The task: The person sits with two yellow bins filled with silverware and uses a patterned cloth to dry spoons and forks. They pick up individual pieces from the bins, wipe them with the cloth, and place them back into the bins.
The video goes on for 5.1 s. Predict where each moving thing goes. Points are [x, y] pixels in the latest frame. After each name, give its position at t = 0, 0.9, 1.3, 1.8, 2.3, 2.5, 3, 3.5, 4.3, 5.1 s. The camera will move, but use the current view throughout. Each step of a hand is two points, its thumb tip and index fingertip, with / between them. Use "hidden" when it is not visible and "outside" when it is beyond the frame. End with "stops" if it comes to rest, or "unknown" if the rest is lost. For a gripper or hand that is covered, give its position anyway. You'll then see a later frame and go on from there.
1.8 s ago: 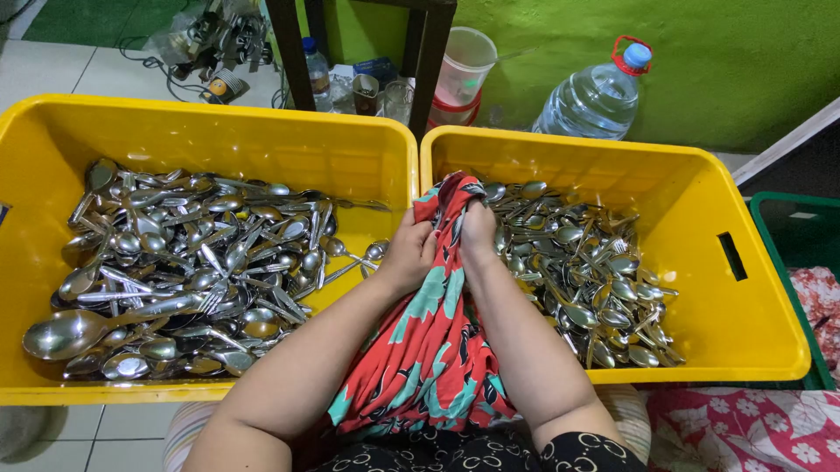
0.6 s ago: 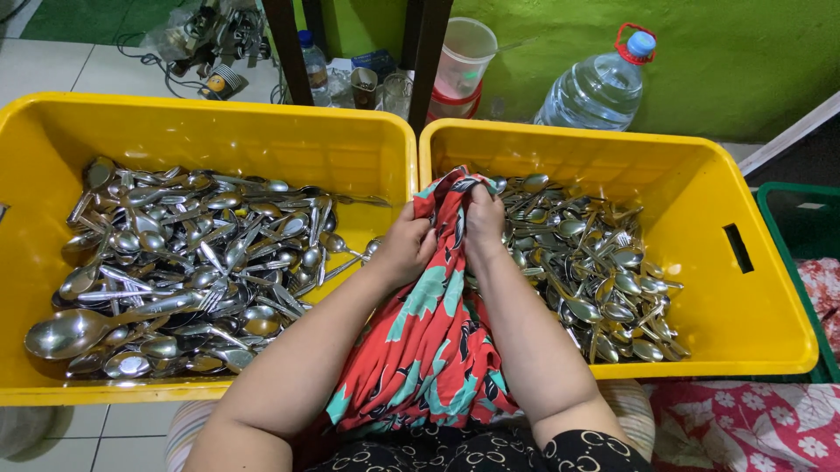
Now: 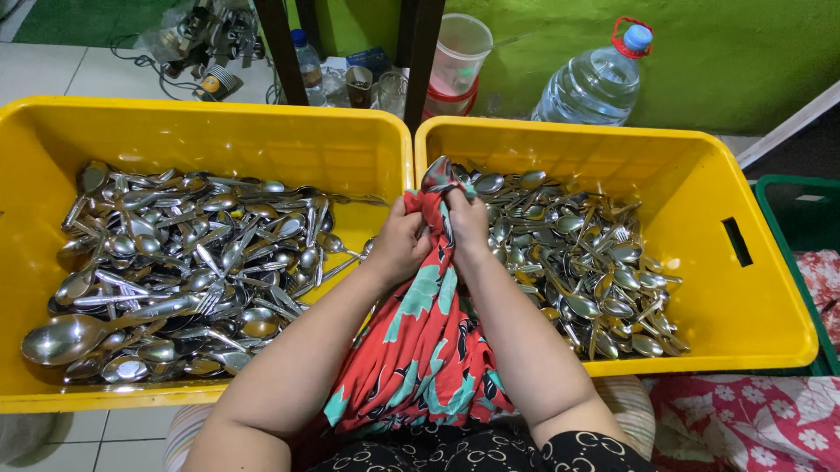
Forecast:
left hand: [428, 228]/[428, 226] [429, 227]/[433, 217] [428, 233]/[430, 225] [431, 249]/[423, 252] [431, 253]/[423, 255] [430, 255]/[419, 258] [437, 247]/[430, 250] [429, 244]/[427, 249] [436, 235]/[434, 240] [425, 225]/[432, 219]
right hand: [448, 186]/[440, 190] [434, 199]/[429, 200] [440, 190]/[434, 190] [444, 196]/[450, 171] [440, 220]/[435, 200] [442, 225]/[436, 204] [448, 198]/[452, 186] [443, 224]/[442, 206] [462, 176]/[462, 174] [426, 205]/[425, 188]

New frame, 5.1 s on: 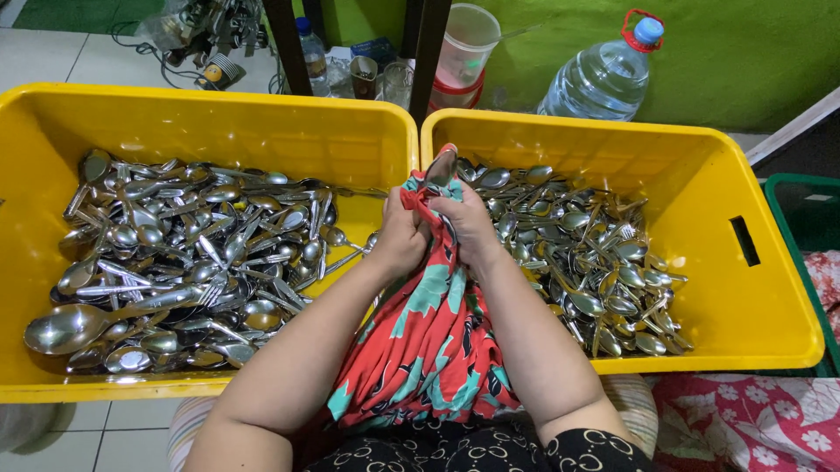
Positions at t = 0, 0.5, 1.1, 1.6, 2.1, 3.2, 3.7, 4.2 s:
steel spoon: [434, 177] [434, 173] [432, 169] [478, 170] [456, 171] [445, 172] [415, 200] [412, 202]
left hand: [431, 220]/[437, 214] [436, 224]/[440, 238] [425, 209]/[434, 210] [432, 219]/[434, 222] [418, 209]/[420, 217] [387, 176]/[405, 181] [409, 190]/[420, 203] [412, 195]/[411, 203]
right hand: [431, 200]/[431, 183] [468, 172]/[465, 165] [447, 185]/[438, 181] [479, 167]/[468, 162] [439, 192]/[433, 183] [446, 197]/[430, 180] [420, 204]/[407, 203] [410, 216]/[402, 209]

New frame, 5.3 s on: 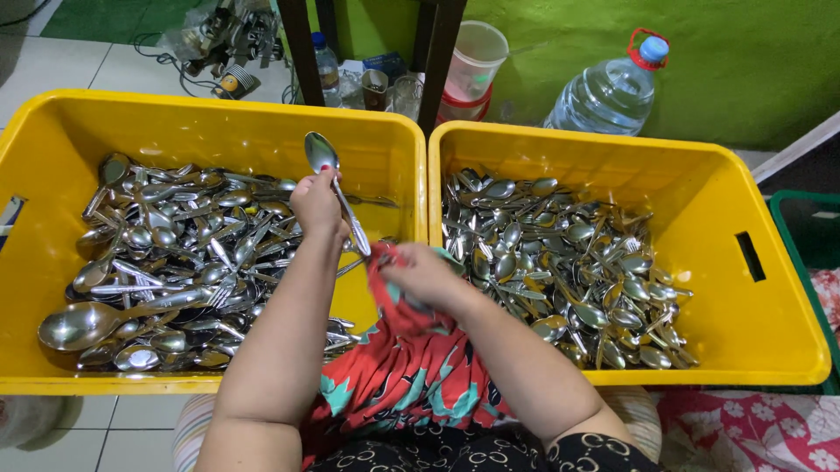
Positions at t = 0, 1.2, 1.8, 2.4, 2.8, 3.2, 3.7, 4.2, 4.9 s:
red and teal floral cloth: [409, 351] [414, 316] stops
steel spoon with patterned handle: hidden hidden hidden hidden hidden hidden hidden [356, 245] [383, 189]
left hand: [327, 167]/[330, 175] [396, 263]/[391, 241] [369, 276]/[362, 256] [354, 299]/[345, 281] [356, 300]/[346, 286] [400, 248]/[389, 240] [388, 238]/[375, 232] [359, 221]/[355, 222] [388, 192]/[399, 188]
right hand: [383, 274]/[379, 277] [438, 208]/[426, 182] [428, 207]/[414, 185] [426, 207]/[411, 189] [428, 206]/[411, 190] [425, 212]/[409, 190] [426, 212]/[411, 195] [430, 207]/[443, 169] [443, 192]/[443, 178]

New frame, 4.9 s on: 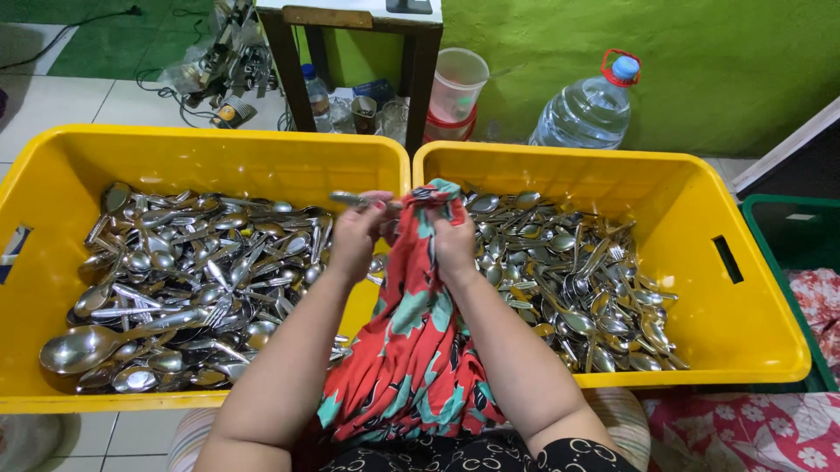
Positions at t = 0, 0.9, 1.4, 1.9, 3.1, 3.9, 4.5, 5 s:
steel spoon with patterned handle: [371, 203] [405, 245] [414, 245] hidden [402, 250] hidden hidden hidden
left hand: [376, 206]/[386, 202] [406, 221]/[419, 232] [385, 222]/[381, 226] [402, 249]/[407, 239] [384, 206]/[371, 208] [420, 240]/[424, 237] [427, 242]/[427, 244] [428, 243]/[429, 246]
right hand: [429, 205]/[428, 192] [439, 216]/[430, 197] [454, 216]/[444, 199] [449, 201]/[448, 188] [470, 188]/[456, 184] [433, 219]/[445, 177] [438, 210]/[452, 190] [459, 191]/[468, 178]

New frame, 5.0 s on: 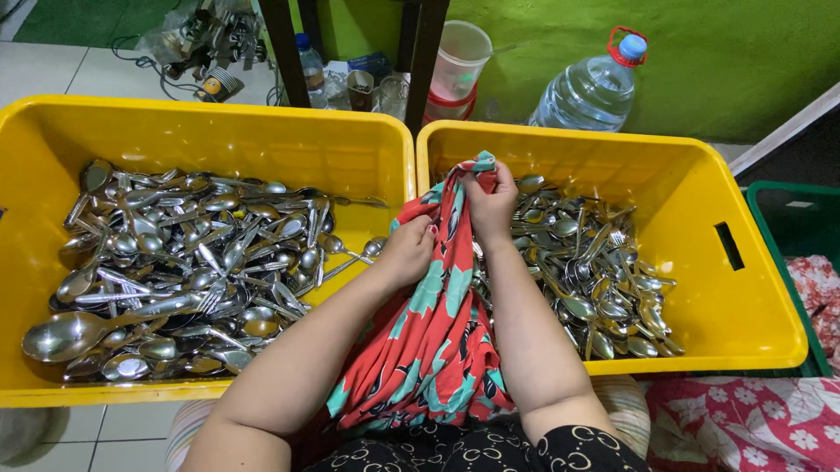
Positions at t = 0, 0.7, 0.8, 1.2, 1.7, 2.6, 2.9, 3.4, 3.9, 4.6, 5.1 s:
right hand: [464, 173]/[474, 160] [448, 184]/[473, 194] [451, 184]/[464, 189] [521, 155]/[507, 161] [467, 182]/[443, 174] [456, 179]/[454, 166] [437, 204]/[445, 178] [468, 174]/[467, 167] [453, 179]/[445, 174] [450, 188]/[442, 176] [491, 180]/[479, 176]

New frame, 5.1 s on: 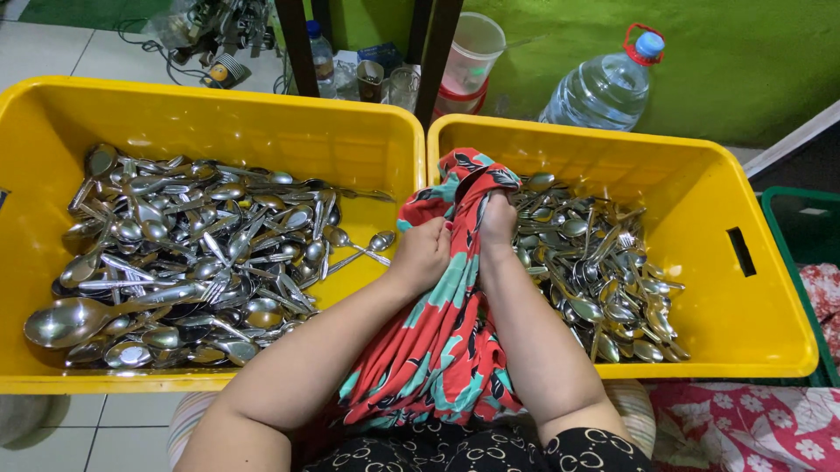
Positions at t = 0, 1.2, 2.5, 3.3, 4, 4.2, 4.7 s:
left hand: [448, 227]/[446, 233] [447, 225]/[466, 228] [439, 225]/[439, 238] [444, 229]/[446, 240] [447, 230]/[453, 241] [446, 227]/[447, 238] [440, 228]/[437, 239]
right hand: [500, 177]/[489, 173] [475, 181]/[469, 175] [451, 184]/[457, 172] [481, 178]/[479, 174] [469, 179]/[466, 172] [481, 178]/[470, 178] [452, 196]/[460, 166]

